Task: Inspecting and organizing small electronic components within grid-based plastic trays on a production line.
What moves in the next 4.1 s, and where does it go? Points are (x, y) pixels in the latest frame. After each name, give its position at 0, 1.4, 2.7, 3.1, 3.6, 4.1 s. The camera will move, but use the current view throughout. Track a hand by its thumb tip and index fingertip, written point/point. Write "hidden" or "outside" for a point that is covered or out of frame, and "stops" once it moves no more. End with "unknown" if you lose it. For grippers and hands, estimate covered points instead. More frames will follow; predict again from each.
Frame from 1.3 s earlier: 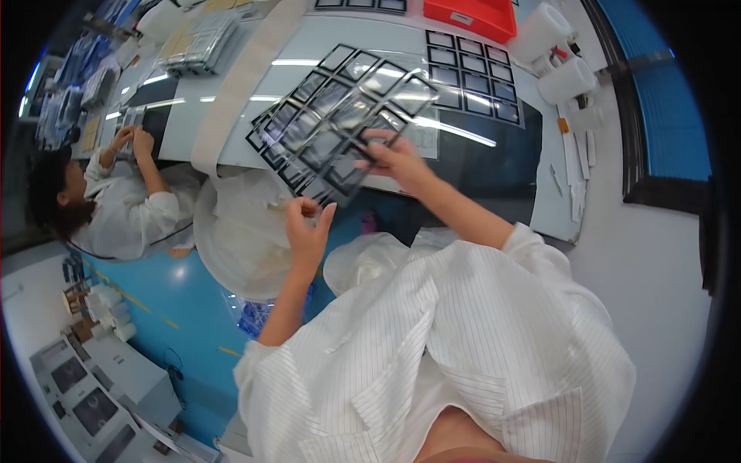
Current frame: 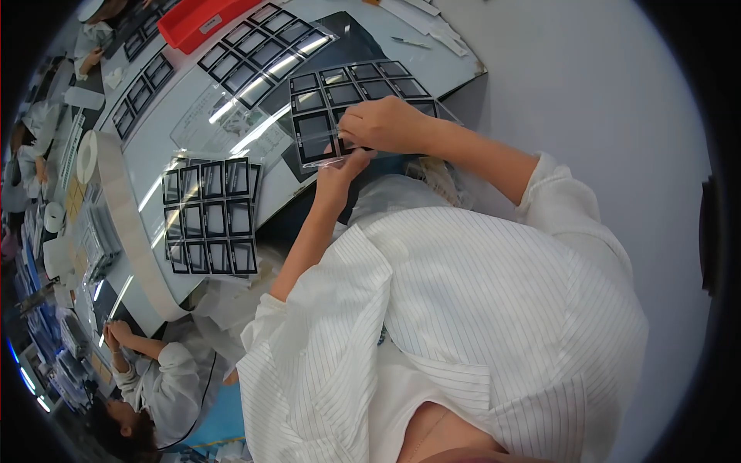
clear sheet of black-framed panels: (365, 110) (366, 124) (286, 156) (339, 145) (335, 76) (269, 57)
clear plastic trim lattice: (365, 110) (366, 122) (480, 194) (474, 187) hidden hidden
left hand: (363, 154)/(362, 145) (330, 135)/(328, 128) (236, 163)/(247, 155) (313, 141)/(321, 136) (258, 153)/(284, 132) (249, 108)/(259, 118)
right hand: (355, 135)/(353, 126) (375, 129)/(342, 125) (498, 201)/(495, 182) (436, 165)/(447, 146) (367, 5)/(358, 6) (281, 7)/(288, 11)

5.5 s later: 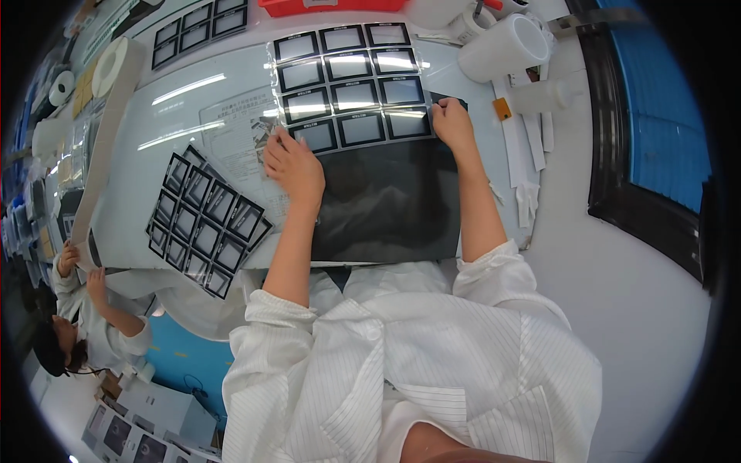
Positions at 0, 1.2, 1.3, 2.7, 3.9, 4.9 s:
clear sheet of black-framed panels: (350, 87) (378, 151) (379, 169) (346, 281) (346, 281) (360, 289)
stack of black-framed panel sheets: (350, 89) (366, 150) (368, 168) (357, 266) (354, 269) (364, 277)
left hand: (302, 142)/(277, 130) (296, 169)/(294, 167) (299, 183)/(296, 180) (312, 269)/(323, 267) (312, 269)/(322, 273) (311, 254)/(320, 257)
right hand: (433, 104)/(439, 103) (420, 177)/(419, 171) (424, 193)/(422, 187) (321, 266)/(313, 263) (364, 266)/(361, 262) (435, 270)/(437, 261)

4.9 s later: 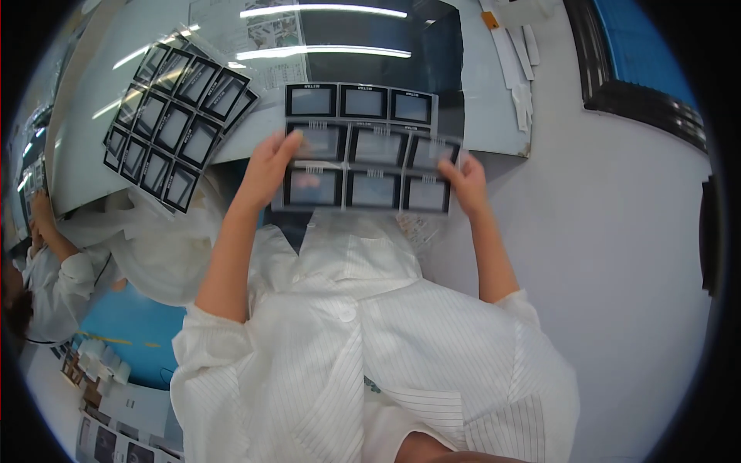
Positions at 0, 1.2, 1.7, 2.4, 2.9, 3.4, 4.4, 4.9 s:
clear sheet of black-framed panels: (365, 156) outside outside outside outside stops
stack of black-framed panel sheets: (365, 156) outside outside outside outside stops
clear sheet of black-framed panels: (176, 125) (176, 125) (176, 125) (176, 125) (176, 125) (171, 126) (384, 77) (386, 73)
small craft knife: hidden hidden hidden (428, 18) (464, 28) stops
clear plastic trim lattice: hidden hidden hidden hidden hidden (174, 128) (383, 78) (371, 83)
left hand: (298, 136)/(307, 146) (179, 19)/(167, 26) outside outside (208, 77)/(205, 68) (174, 212)/(166, 216) (333, 153)/(334, 158) (350, 157)/(349, 167)
right hand: (441, 163)/(440, 157) outside outside (431, 26)/(434, 20) (464, 38)/(474, 29) (234, 88)/(250, 75) (341, 144)/(360, 113) (383, 144)/(372, 124)

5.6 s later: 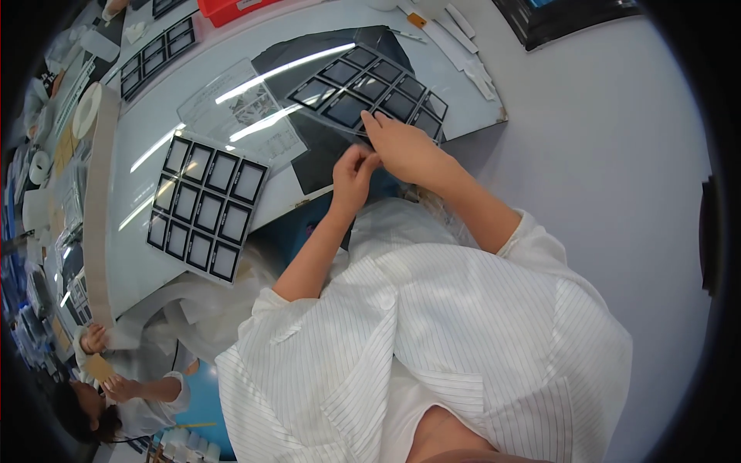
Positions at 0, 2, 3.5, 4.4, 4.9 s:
clear sheet of black-framed panels: (370, 98) (367, 134) (332, 211) (251, 191) (290, 190)
clear plastic trim lattice: (370, 102) (376, 147) (402, 151) (456, 128) (486, 216)
left hand: (377, 161)/(378, 159) (340, 169)/(346, 161) (275, 239)/(295, 218) (232, 231)/(230, 185) (253, 216)/(265, 177)
right hand: (386, 151)/(370, 117) (400, 158)/(364, 141) (548, 104)/(477, 104) (513, 101)/(471, 75) (537, 215)/(519, 170)

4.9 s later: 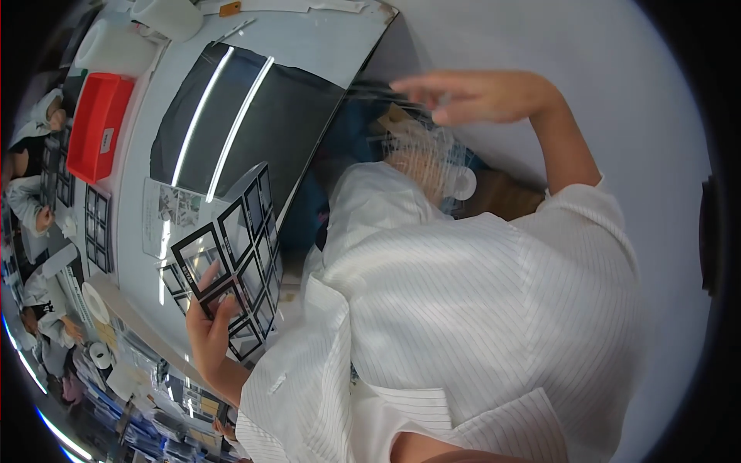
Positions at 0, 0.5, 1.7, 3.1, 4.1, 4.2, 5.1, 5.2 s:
clear sheet of black-framed panels: (235, 260) (233, 260) (175, 121) (164, 131) stops
clear sheet of black-framed panels: (176, 284) (176, 284) (176, 284) (215, 292) (207, 308) stops
left hand: (227, 299)/(213, 269) (224, 295)/(213, 265) (212, 179)/(186, 183) (242, 332)/(257, 328) (234, 263)/(216, 284) (234, 261)/(216, 282) (237, 244)/(227, 245) (239, 242)/(231, 242)
right hand: (442, 121)/(398, 80) (418, 204)/(414, 171) (163, 74)/(168, 61) (198, 141)/(180, 126) (224, 236)/(220, 227) (226, 237)/(222, 227) (224, 220)/(224, 214) (219, 216)/(220, 212)

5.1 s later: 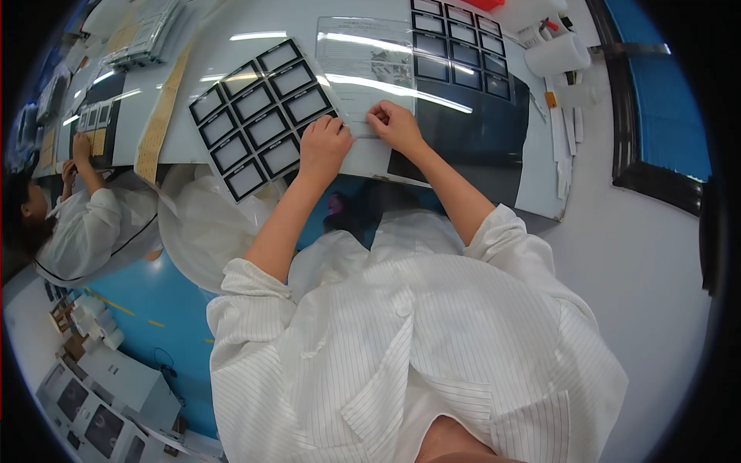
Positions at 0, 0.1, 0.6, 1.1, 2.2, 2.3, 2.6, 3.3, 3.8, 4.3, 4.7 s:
clear sheet of black-framed panels: (262, 116) (262, 116) (262, 116) (269, 112) (268, 116) (270, 115) (266, 116) (263, 118) (253, 119) (299, 104) (477, 175)
left hand: (350, 140)/(349, 129) (351, 142)/(350, 132) (350, 138)/(354, 121) (353, 135)/(358, 121) (216, 168)/(217, 167) (217, 168)/(218, 167) (228, 170)/(226, 171) (217, 172)/(216, 173) (196, 169)/(197, 173) (244, 171)/(256, 160) (431, 225)/(432, 228)
right hand: (369, 118)/(371, 116) (373, 112)/(374, 112) (371, 110)/(371, 110) (373, 98)/(368, 102) (329, 92)/(327, 94) (329, 92)/(328, 94) (326, 92)/(322, 94) (325, 97)/(321, 98) (318, 93)/(314, 96) (384, 77)/(366, 81) (508, 140)/(512, 128)

